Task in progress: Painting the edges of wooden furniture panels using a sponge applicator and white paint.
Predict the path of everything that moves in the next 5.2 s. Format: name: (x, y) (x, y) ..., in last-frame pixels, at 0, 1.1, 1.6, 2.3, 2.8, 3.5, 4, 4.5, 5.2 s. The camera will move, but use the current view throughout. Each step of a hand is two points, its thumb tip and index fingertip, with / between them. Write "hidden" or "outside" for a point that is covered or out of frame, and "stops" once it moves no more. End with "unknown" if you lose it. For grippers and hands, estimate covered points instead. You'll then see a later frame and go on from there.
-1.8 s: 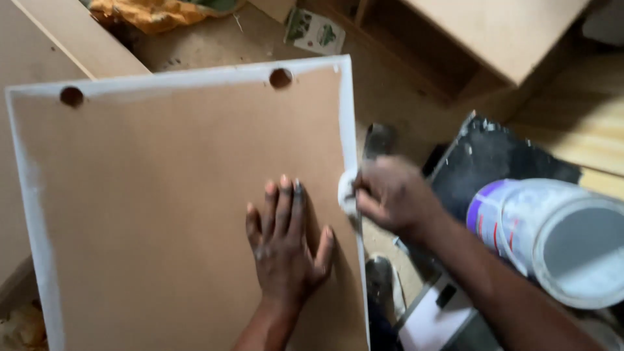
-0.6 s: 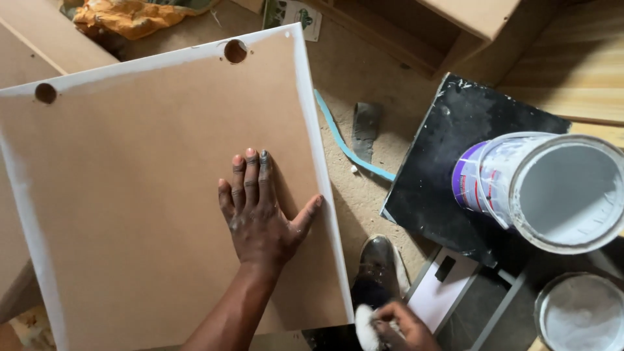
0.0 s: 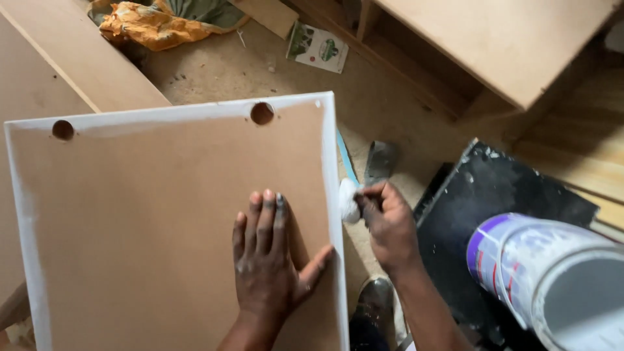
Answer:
brown MDF panel with white edges and two hinge holes: (180, 253) (188, 251) (184, 249) (197, 238) (196, 250) (214, 280) (208, 288) (238, 227) (238, 227)
white sponge applicator: (349, 201) (353, 189) outside outside outside (354, 277) (433, 311) (572, 297) hidden
left hand: (332, 248)/(279, 200) (332, 244)/(279, 198) (323, 248)/(273, 205) outside outside outside (345, 342)/(361, 310) (433, 329)/(436, 296) (519, 324)/(517, 298)
right hand: (358, 197)/(360, 197) (346, 171)/(333, 180) (362, 337)/(355, 342) outside outside (376, 287)/(364, 265) (458, 329)/(448, 313) (583, 308)/(588, 296) (559, 290)/(552, 289)

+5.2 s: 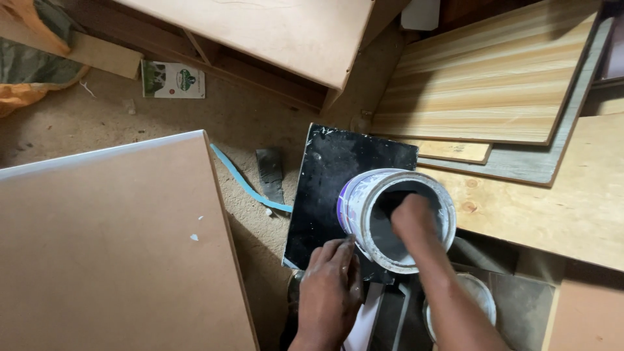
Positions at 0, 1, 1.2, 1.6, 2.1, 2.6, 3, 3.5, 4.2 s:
brown MDF panel with white edges and two hinge holes: (97, 273) (97, 273) (97, 273) (97, 273) (97, 273) (78, 303) (77, 299) (76, 300) (85, 300)
white sponge applicator: hidden (382, 231) (400, 231) (396, 224) (288, 232) (235, 203) (223, 157) (227, 128) (224, 136)
left hand: (355, 261)/(353, 241) (358, 276)/(363, 244) (358, 276)/(362, 244) (359, 277)/(363, 244) (133, 227)/(82, 218) (155, 242)/(53, 235) (160, 247)/(59, 235) stops
right hand: (406, 222)/(404, 224) (396, 217)/(390, 223) (409, 210)/(398, 211) (404, 210)/(389, 221) (305, 246)/(300, 219) (249, 207)/(249, 203) (234, 157)/(229, 163) (236, 133)/(225, 127) (233, 129)/(215, 133)

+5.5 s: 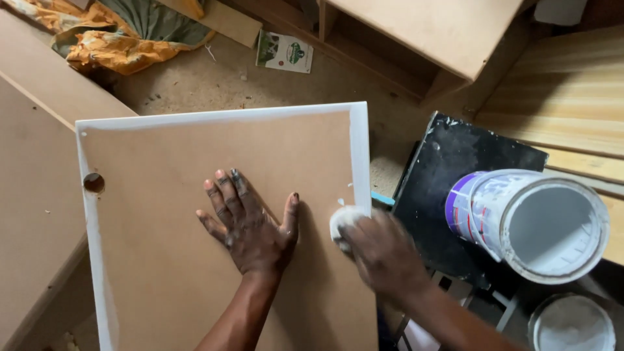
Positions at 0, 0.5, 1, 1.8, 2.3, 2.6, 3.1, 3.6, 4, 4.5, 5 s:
brown MDF panel with white edges and two hinge holes: (232, 253) (224, 257) (235, 227) (249, 201) (252, 200) (252, 202) (251, 211) (247, 217) (247, 213) (242, 214) (238, 238)
white sponge applicator: (347, 225) (359, 276) (395, 76) (379, 256) (354, 101) (375, 92) (369, 250) (369, 303) (364, 95) (372, 215) (360, 198)
left hand: (295, 198)/(233, 173) (312, 203)/(236, 171) (316, 210)/(240, 171) (313, 210)/(274, 171) (312, 210)/(273, 171) (312, 209)/(272, 170) (315, 214)/(273, 172) (318, 216)/(271, 172) stops
right hand: (348, 234)/(350, 228) (365, 270)/(370, 272) (406, 82)/(403, 75) (389, 238)/(375, 245) (364, 82)/(357, 84) (384, 85)/(366, 84) (369, 223)/(355, 219) (379, 286)/(368, 290) (380, 97)/(368, 94) (367, 191)/(353, 194) (370, 215)/(371, 212)

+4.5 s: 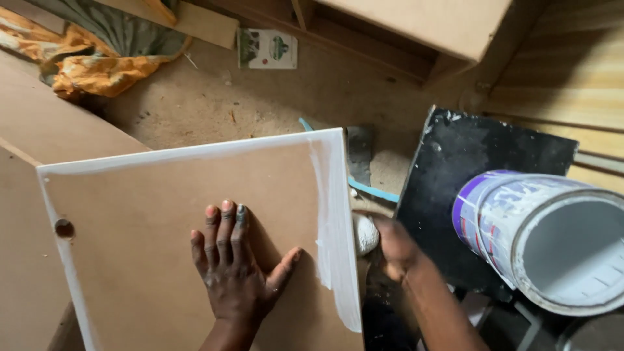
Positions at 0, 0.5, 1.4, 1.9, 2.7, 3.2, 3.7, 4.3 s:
brown MDF panel with white edges and two hinge holes: (205, 268) (207, 288) (211, 290) (209, 288) (198, 292) (232, 246) stops
white sponge applicator: (365, 235) (339, 233) outside (366, 269) (503, 280) (517, 253) (529, 230) (551, 251)
left hand: (297, 250)/(239, 210) (297, 253)/(239, 211) (294, 245)/(241, 207) (292, 243)/(239, 207) (339, 294)/(298, 262) (512, 303)/(492, 274) (516, 300)/(496, 279) (524, 295)/(510, 266)
right hand: (357, 209)/(343, 213) (352, 250)/(351, 248) outside (379, 265)/(386, 238) (527, 299)/(521, 275) (552, 216)/(549, 219) (547, 222)/(536, 227) (566, 237)/(551, 249)

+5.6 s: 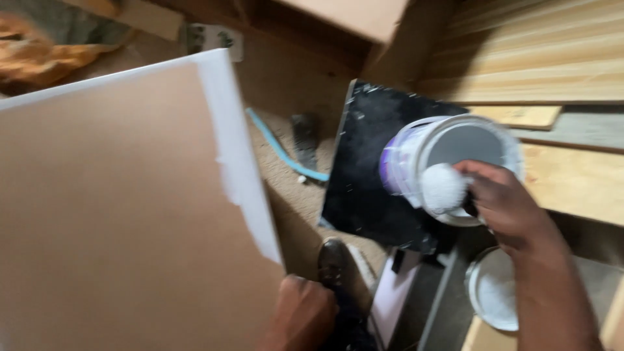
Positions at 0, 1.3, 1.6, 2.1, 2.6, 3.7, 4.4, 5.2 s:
brown MDF panel with white edges and two hinge holes: (117, 229) (117, 237) (121, 242) (117, 219) (106, 208) (114, 235) (113, 237) (107, 210)
white sponge applicator: (442, 188) (294, 306) (263, 175) (255, 95) (259, 92) (250, 191) (271, 162) (256, 41)
left hand: (328, 308)/(318, 321) (216, 212)/(165, 195) (220, 208)/(157, 175) (220, 209)/(158, 172) (219, 205)/(156, 172) (214, 208)/(157, 172) (230, 210)/(157, 170) (234, 209)/(157, 170)
right hand: (456, 176)/(446, 173) (309, 291)/(307, 288) (281, 178)/(279, 186) (276, 100)/(268, 95) (263, 86)/(251, 95) (259, 197)/(265, 196) (287, 152)/(281, 158) (275, 56)/(271, 38)

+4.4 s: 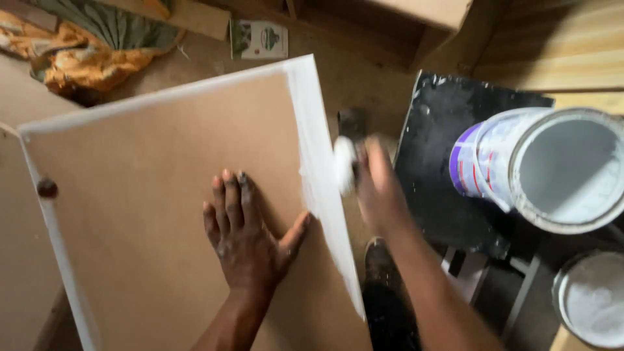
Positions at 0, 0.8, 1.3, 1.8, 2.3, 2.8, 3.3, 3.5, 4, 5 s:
brown MDF panel with white edges and two hinge holes: (195, 239) (195, 210) (190, 207) (201, 228) (204, 238) (203, 247) (192, 229) (193, 221) (193, 236) (218, 252)
white sponge applicator: (344, 165) (328, 39) (335, 109) (360, 271) (368, 288) (350, 247) (347, 188) (325, 57) (348, 253) outside
left hand: (308, 214)/(241, 176) (313, 214)/(242, 175) (311, 214)/(240, 176) (306, 219)/(240, 181) (315, 225)/(249, 182) (314, 225)/(248, 182) (317, 223)/(248, 177) (319, 222)/(248, 176) (304, 217)/(250, 180) (324, 269)/(272, 221)
right hand: (364, 154)/(353, 160) (347, 54)/(344, 36) (328, 96)/(314, 107) (349, 250)/(341, 248) (379, 288)/(375, 281) (365, 247)/(364, 237) (361, 177)/(359, 181) (339, 52)/(340, 49) (364, 258)/(366, 258) outside/(381, 347)

